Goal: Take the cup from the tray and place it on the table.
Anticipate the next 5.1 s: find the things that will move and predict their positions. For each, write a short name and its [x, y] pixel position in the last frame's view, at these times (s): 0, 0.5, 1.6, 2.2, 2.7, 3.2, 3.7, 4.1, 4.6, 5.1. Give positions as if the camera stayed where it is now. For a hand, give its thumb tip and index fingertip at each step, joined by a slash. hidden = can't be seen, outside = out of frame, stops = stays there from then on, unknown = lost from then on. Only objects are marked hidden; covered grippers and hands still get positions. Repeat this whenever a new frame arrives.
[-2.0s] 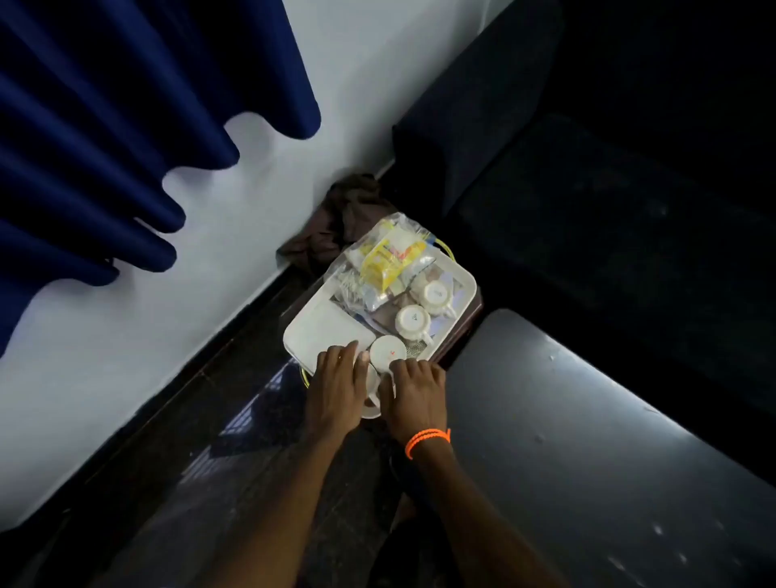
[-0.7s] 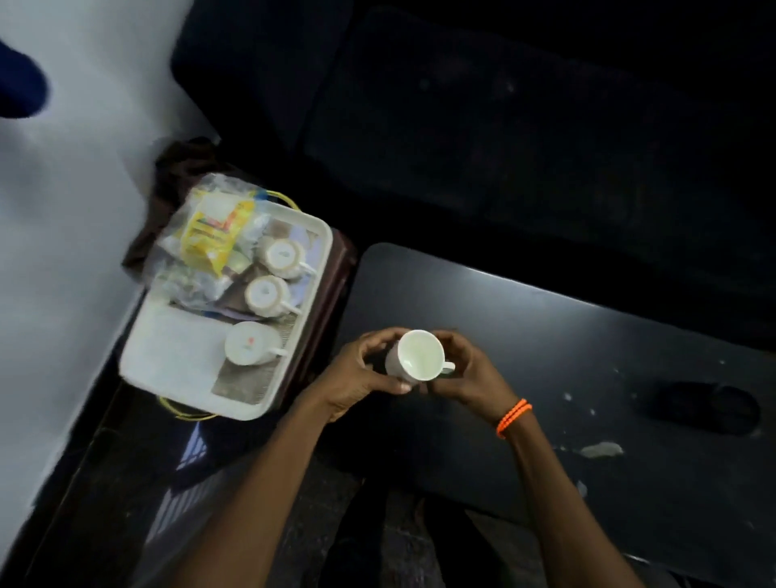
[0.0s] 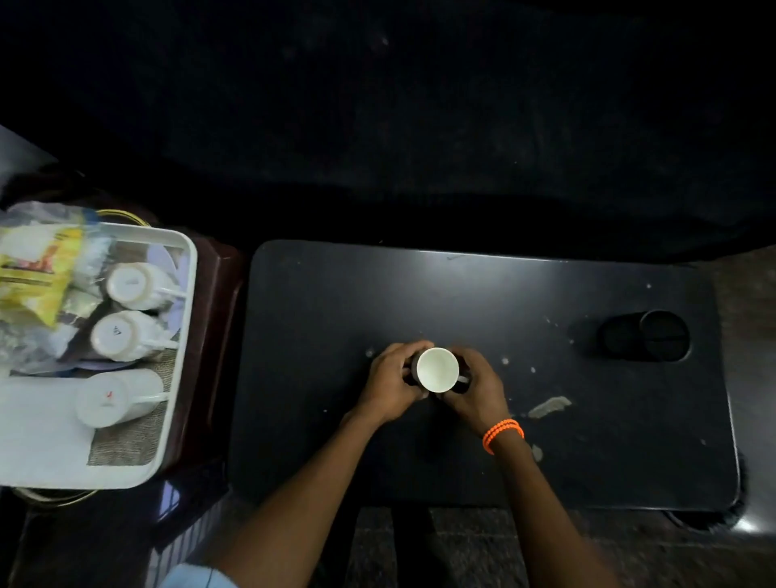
plain white mug: [118, 398] [118, 398] [274, 381] [397, 390] [402, 386] stops
fluted white teacup: [126, 336] [126, 336] [126, 336] [126, 336] [126, 336] [123, 332] [147, 349] [316, 349] [374, 354] [375, 356]
left hand: [423, 398]/[427, 348] [195, 373]/[174, 360] [273, 421]/[274, 356] [389, 420]/[403, 374] [366, 410]/[385, 355] [123, 337]/[85, 333] [117, 343]/[132, 332] [322, 381]/[299, 335] [379, 373]/[362, 341] [298, 353]/[303, 316]
right hand: [437, 395]/[446, 357] [244, 410]/[235, 373] [286, 411]/[299, 372] [386, 422]/[421, 398] [394, 422]/[416, 418] [166, 372]/[174, 345] [160, 342]/[167, 328] [338, 334]/[335, 330] [397, 339]/[390, 336] [344, 300]/[336, 294]

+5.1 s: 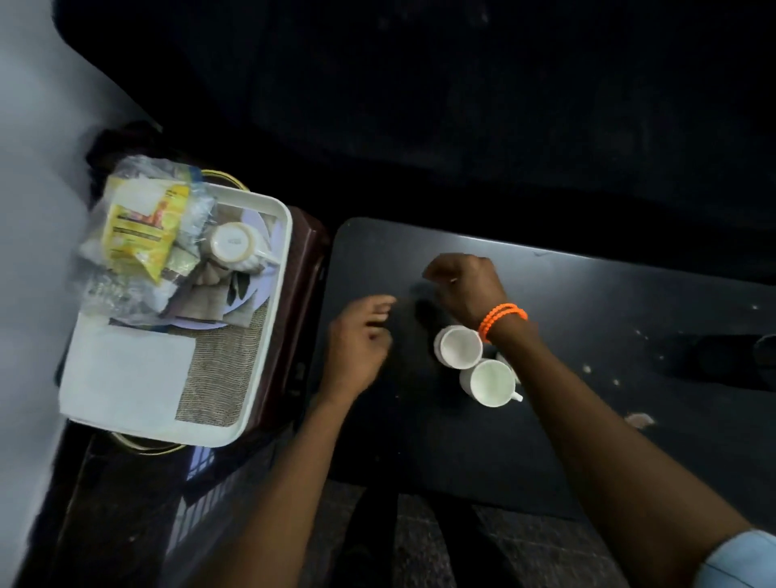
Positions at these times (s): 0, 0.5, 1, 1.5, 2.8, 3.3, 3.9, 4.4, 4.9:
plain white mug: [506, 361] [506, 361] [506, 361] [506, 361] [506, 361] [506, 361] [506, 361] [533, 368] [569, 426]
plain white mug: [490, 382] [490, 382] [490, 382] [490, 382] [471, 398] [473, 428] [473, 447] stops
fluted white teacup: [238, 245] [238, 244] [342, 263] [488, 292] [482, 311] stops
left hand: [383, 336]/[392, 299] [197, 216]/[230, 235] [326, 261]/[323, 238] [466, 310]/[486, 271] [439, 365]/[456, 375] [453, 395]/[472, 388] [446, 421]/[457, 410] [511, 340]/[515, 344] [550, 392]/[561, 388]
right hand: [436, 288]/[427, 280] [261, 238]/[263, 264] [366, 286]/[375, 257] [507, 314]/[511, 317] [500, 396]/[490, 383] [483, 457]/[491, 417] [503, 468]/[504, 431] [561, 364]/[553, 339] [603, 431]/[579, 415]

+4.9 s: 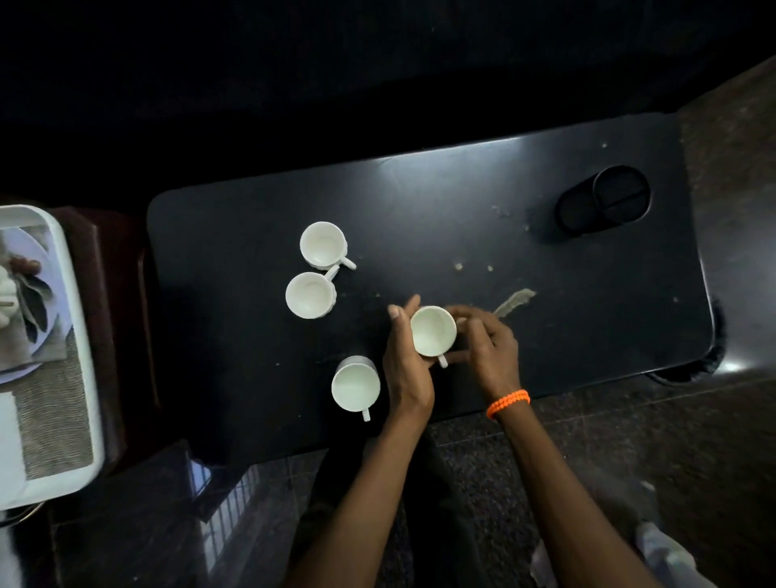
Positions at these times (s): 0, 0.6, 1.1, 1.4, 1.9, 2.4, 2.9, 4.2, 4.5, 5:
plain white mug: [433, 331] [448, 365] [431, 361] stops
fluted white teacup: [310, 295] [310, 295] [310, 295] [310, 295] [310, 295] [310, 295] [310, 295] [323, 282] stops
fluted white teacup: [324, 245] [324, 245] [324, 245] [326, 244] [363, 228] [405, 260] [411, 267] [393, 264] [407, 266] [408, 271]
left hand: [391, 306]/[419, 297] [407, 342]/[423, 326] [330, 201]/[371, 225] [311, 173]/[336, 221] [331, 170]/[352, 217] [376, 212]/[392, 263] [389, 223]/[393, 265] [352, 301]/[313, 254] [347, 303]/[319, 264] [357, 302]/[298, 257]
right hand: [467, 323]/[446, 316] [477, 360]/[459, 353] [396, 293]/[387, 287] [359, 271]/[350, 271] [378, 235]/[399, 215] [422, 248]/[417, 234] [429, 251]/[436, 231] [374, 259]/[380, 245] [388, 270]/[413, 250] [404, 275]/[435, 249]

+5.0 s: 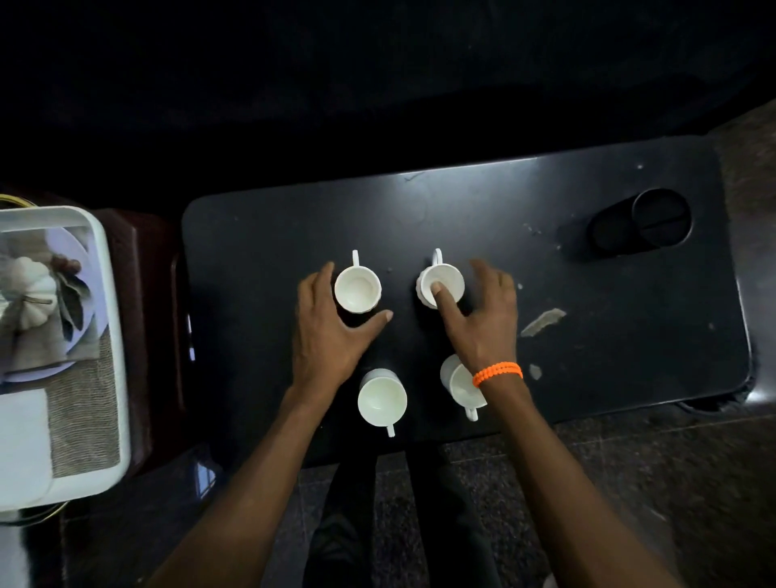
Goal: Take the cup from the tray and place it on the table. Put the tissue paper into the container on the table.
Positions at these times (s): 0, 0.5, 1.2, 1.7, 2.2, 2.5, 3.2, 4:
white tissue paper: [24, 444] [24, 444] [24, 444] [24, 444] [24, 444] [24, 444] outside [424, 220]
left hand: [389, 314]/[332, 267] [415, 413]/[373, 366] [385, 314]/[338, 265] [386, 320]/[330, 268] [108, 375]/[61, 360] outside outside [415, 236]/[403, 218]
right hand: [438, 290]/[469, 265] [439, 393]/[462, 357] [412, 299]/[442, 268] [403, 286]/[443, 251] [131, 327]/[120, 312] [6, 421]/[23, 372] outside [455, 246]/[454, 217]

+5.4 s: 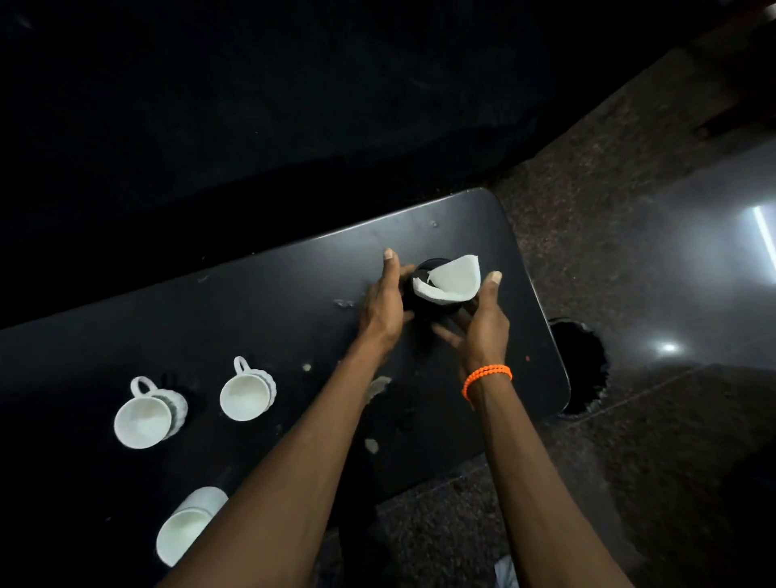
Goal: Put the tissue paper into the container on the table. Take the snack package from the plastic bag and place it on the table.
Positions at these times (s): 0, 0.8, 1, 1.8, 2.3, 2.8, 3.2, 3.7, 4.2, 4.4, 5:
white tissue paper: [450, 280] [369, 404] [358, 412] [306, 428] stops
black cylindrical container: [434, 291] [354, 396] [342, 404] [302, 410] stops
left hand: [388, 250]/[433, 267] [295, 386]/[339, 375] [282, 393]/[328, 381] outside/[71, 410] outside outside outside outside outside outside outside
right hand: [495, 273]/[459, 281] [416, 385]/[380, 386] [401, 391]/[369, 394] [28, 402]/[86, 377] outside outside outside unknown

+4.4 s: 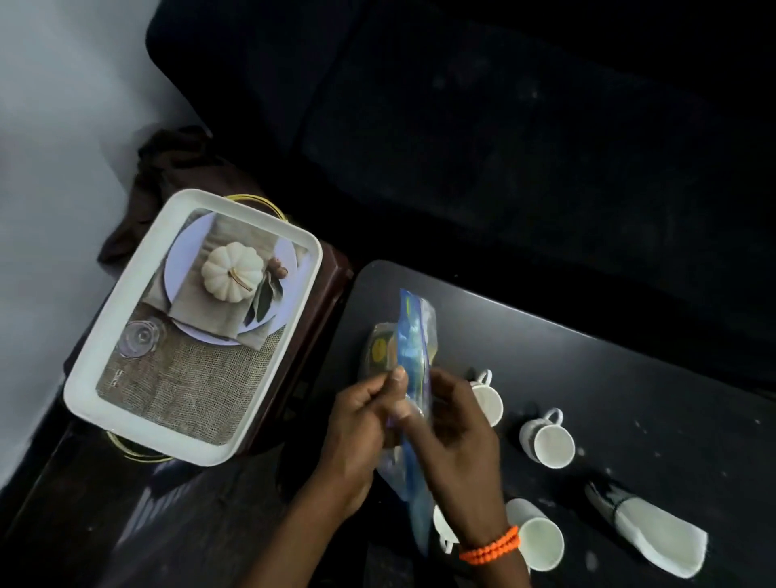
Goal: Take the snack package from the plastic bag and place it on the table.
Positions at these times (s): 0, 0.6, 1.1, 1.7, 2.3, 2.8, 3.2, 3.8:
clear zip plastic bag: [409, 388] [417, 405] [409, 396] [358, 404] [374, 411] [384, 393] [338, 409] [361, 407]
green snack packet: hidden hidden hidden [471, 268] [366, 313] stops
yellow snack packet: [379, 356] [401, 379] [373, 345] [340, 370] [338, 378] [348, 371] [361, 362] [416, 324]
left hand: [405, 373]/[424, 382] [384, 369]/[361, 382] [335, 386]/[341, 362] [281, 388]/[275, 357] [303, 397]/[291, 361] [316, 390]/[316, 391] [259, 375]/[263, 380] [284, 380]/[283, 390]
right hand: [404, 401]/[419, 371] [478, 384]/[454, 386] [363, 366]/[372, 358] [483, 277]/[503, 257] [459, 291]/[472, 294] [375, 350]/[385, 337] [381, 389]/[380, 346] [444, 299]/[465, 283]

